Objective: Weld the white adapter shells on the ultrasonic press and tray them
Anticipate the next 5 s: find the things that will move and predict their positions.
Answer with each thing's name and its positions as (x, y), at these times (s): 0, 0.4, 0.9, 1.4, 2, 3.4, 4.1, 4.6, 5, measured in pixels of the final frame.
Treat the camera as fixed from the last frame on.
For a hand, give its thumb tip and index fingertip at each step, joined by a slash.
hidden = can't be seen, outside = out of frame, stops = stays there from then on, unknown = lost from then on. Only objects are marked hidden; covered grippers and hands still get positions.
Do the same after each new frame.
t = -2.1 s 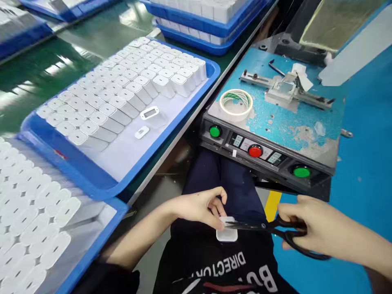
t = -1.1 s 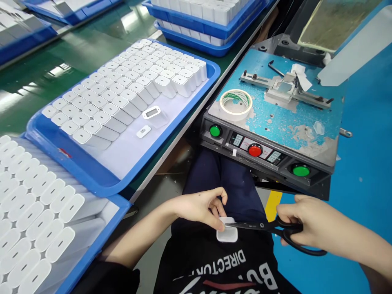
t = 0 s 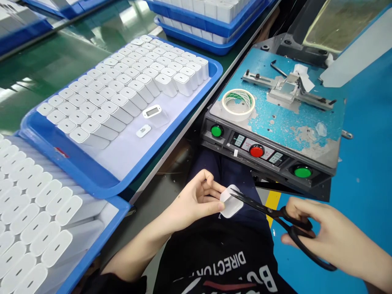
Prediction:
white adapter shell: (232, 202) (231, 204) (232, 212) (232, 221) (230, 197) (221, 174) (225, 169) (225, 168) (226, 171)
black scissors: (282, 218) (282, 216) (284, 220) (285, 221) (281, 211) (255, 205) (251, 200) (259, 199) (252, 197)
left hand: (228, 205)/(209, 189) (228, 204)/(211, 189) (229, 215)/(212, 194) (229, 223)/(215, 198) (226, 200)/(209, 188) (219, 180)/(203, 183) (224, 176)/(207, 181) stops
right hand: (283, 231)/(303, 228) (286, 225)/(307, 227) (290, 236)/(305, 227) (302, 228)/(312, 229) (280, 223)/(297, 219) (247, 215)/(263, 215) (243, 208)/(263, 215) (248, 206)/(264, 205) (247, 206)/(267, 212)

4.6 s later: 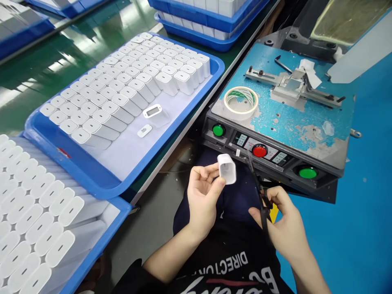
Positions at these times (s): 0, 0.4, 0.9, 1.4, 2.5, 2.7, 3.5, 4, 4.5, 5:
white adapter shell: (227, 169) (228, 172) (227, 174) (232, 185) (231, 186) (233, 186) (226, 178) (225, 175) (219, 165) (221, 165)
black scissors: (262, 201) (255, 199) (269, 196) (265, 201) (272, 201) (281, 197) (260, 203) (276, 202) (244, 204) (242, 204)
left hand: (225, 177)/(208, 180) (226, 179)/(207, 182) (223, 181)/(204, 177) (226, 191)/(206, 184) (226, 193)/(207, 183) (226, 193)/(207, 183) (222, 184)/(202, 181) (220, 182)/(201, 181) (217, 174)/(201, 181) (219, 174)/(204, 182)
right hand: (251, 207)/(267, 208) (249, 208)/(270, 214) (263, 207)/(281, 208) (264, 212)/(283, 218) (285, 209)/(292, 214) (276, 205)/(295, 210) (257, 212)/(279, 219) (261, 208)/(280, 215) (236, 214)/(252, 218) (235, 210)/(250, 218)

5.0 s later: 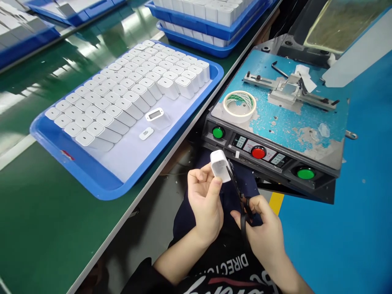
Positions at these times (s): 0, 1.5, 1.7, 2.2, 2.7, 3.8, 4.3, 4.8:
white adapter shell: (220, 166) (224, 168) (227, 169) (226, 169) (229, 172) (242, 192) stops
black scissors: (242, 204) (249, 205) (247, 206) (253, 203) (250, 204) (262, 173) stops
left hand: (219, 174)/(205, 183) (223, 177)/(207, 182) (225, 179)/(209, 183) (225, 179)/(207, 183) (228, 181)/(210, 184) (231, 199)/(224, 187) (237, 198)/(230, 188) (237, 193)/(236, 190)
right hand: (235, 210)/(250, 218) (236, 213)/(253, 216) (237, 211)/(254, 217) (240, 208)/(258, 215) (239, 206)/(260, 217) (245, 185)/(259, 186) (246, 183)/(257, 186) (244, 186)/(258, 185)

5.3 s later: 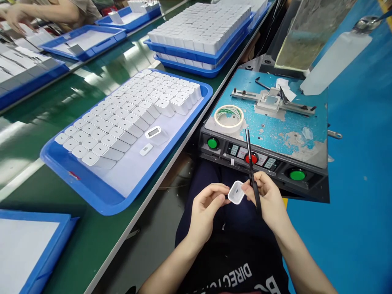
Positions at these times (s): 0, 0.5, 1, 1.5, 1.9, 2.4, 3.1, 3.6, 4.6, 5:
white adapter shell: (236, 193) (235, 202) (235, 209) (232, 207) (232, 201) (233, 198) (235, 199) (232, 198) (233, 201) (223, 191)
black scissors: (252, 173) (245, 178) (242, 180) (244, 182) (250, 178) (246, 180) (246, 180) (245, 179) (246, 181) (253, 180)
left hand: (225, 195)/(229, 194) (233, 218)/(230, 186) (236, 227)/(235, 197) (230, 204)/(232, 192) (228, 198)/(229, 187) (229, 196)/(230, 185) (231, 195)/(231, 185) (228, 194)/(230, 185) (228, 200)/(229, 187) (220, 187)/(221, 180)
right hand: (239, 187)/(252, 187) (235, 192)/(247, 194) (234, 198)/(243, 197) (232, 202)/(243, 195) (239, 196)/(246, 193) (236, 198)/(246, 195) (236, 196)/(248, 194) (237, 195)/(248, 195) (236, 199)/(247, 197) (247, 186)/(256, 188)

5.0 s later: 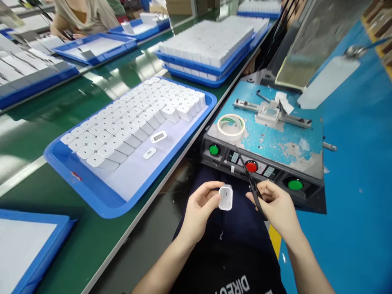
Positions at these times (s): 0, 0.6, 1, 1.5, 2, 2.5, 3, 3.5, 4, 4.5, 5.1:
white adapter shell: (225, 198) (218, 198) (217, 206) (218, 212) (216, 187) (223, 202) (224, 201) (224, 201) (224, 201) (224, 201) hidden
black scissors: (253, 188) (275, 144) (278, 144) stops
white tape roll: (231, 128) (231, 128) (231, 128) (231, 128) (231, 128) (231, 128) (231, 128) (235, 141) (241, 175) (246, 180) (246, 183)
left hand: (222, 194)/(223, 186) (217, 190)/(219, 184) (217, 198)/(219, 186) (227, 219)/(223, 194) (219, 194)/(217, 182) (218, 208)/(224, 194) (226, 146)/(225, 132) (228, 159)/(224, 151) (240, 193)/(236, 183) (239, 201)/(242, 195) (235, 198)/(243, 198)
right hand: (247, 193)/(256, 196) (285, 149)/(283, 146) (222, 200)/(219, 192) (223, 196)/(225, 197) (257, 145)/(258, 147) (262, 141)/(260, 141) (251, 147)/(248, 147) (257, 158)/(256, 144) (243, 189)/(238, 185) (254, 184)/(241, 178) (241, 193)/(231, 188)

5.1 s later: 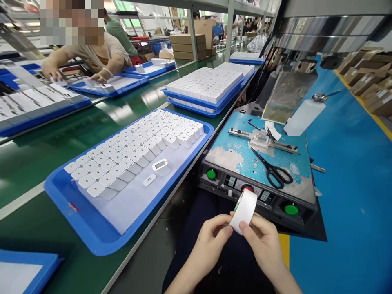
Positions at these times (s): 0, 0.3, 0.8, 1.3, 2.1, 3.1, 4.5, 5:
black scissors: (271, 169) (271, 169) (271, 169) (271, 169) (271, 169) (271, 169) (274, 238) (269, 239)
white tape roll: (244, 211) (243, 211) (244, 211) (242, 212) (244, 213) (236, 231) (214, 233) (217, 234)
left hand: (234, 228)/(241, 227) (232, 227)/(242, 228) (230, 225)/(239, 228) (230, 230)/(238, 234) (233, 228)/(243, 228) (235, 248)/(235, 221) (218, 232)/(215, 226) (222, 233)/(221, 226)
right hand: (240, 222)/(230, 216) (239, 221)/(230, 218) (239, 221)/(229, 216) (237, 223)/(229, 222) (239, 223)/(230, 220) (243, 214)/(230, 220) (288, 267)/(280, 231) (286, 258)/(279, 235)

